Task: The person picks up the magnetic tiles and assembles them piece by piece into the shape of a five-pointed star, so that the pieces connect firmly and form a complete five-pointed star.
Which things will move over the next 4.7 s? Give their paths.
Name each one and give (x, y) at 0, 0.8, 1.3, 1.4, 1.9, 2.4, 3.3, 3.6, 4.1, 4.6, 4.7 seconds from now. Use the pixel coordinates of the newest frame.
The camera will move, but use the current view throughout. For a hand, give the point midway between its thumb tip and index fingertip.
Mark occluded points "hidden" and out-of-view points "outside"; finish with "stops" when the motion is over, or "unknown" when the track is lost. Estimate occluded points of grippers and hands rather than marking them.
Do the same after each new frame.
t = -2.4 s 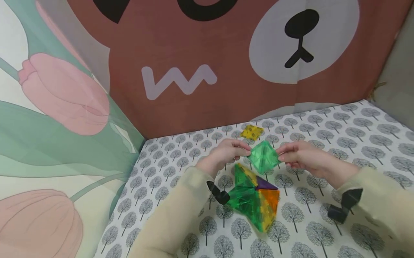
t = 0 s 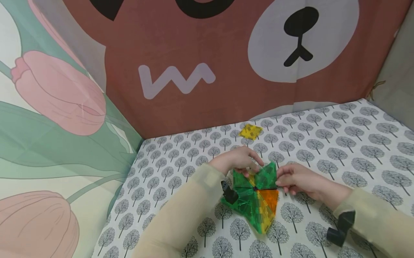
green folded magnetic tile pair: (267, 176) (267, 177) (267, 178) (267, 178) (267, 177) (267, 178) (242, 168) (231, 177) (231, 182) stops
multicolored magnetic tile star assembly: (254, 199) (254, 199) (254, 199) (254, 199) (254, 199) (254, 197) (255, 192) stops
left hand: (263, 168) (260, 161) (235, 155) (235, 158) (241, 166) (240, 165) (226, 182) (231, 198) (231, 202) (206, 146) (208, 144)
right hand: (278, 183) (276, 182) (260, 184) (260, 186) (277, 173) (279, 233) (292, 187) (290, 170) (289, 162) (302, 126) (299, 126)

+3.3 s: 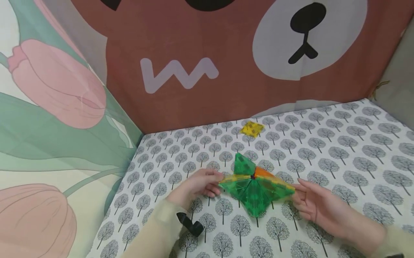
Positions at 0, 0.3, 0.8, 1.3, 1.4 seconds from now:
green folded magnetic tile pair: (243, 165) (233, 174) (232, 179) stops
left hand: (227, 179) (232, 195) (232, 199) (207, 143) (209, 141)
right hand: (294, 185) (293, 168) (291, 160) (304, 125) (301, 124)

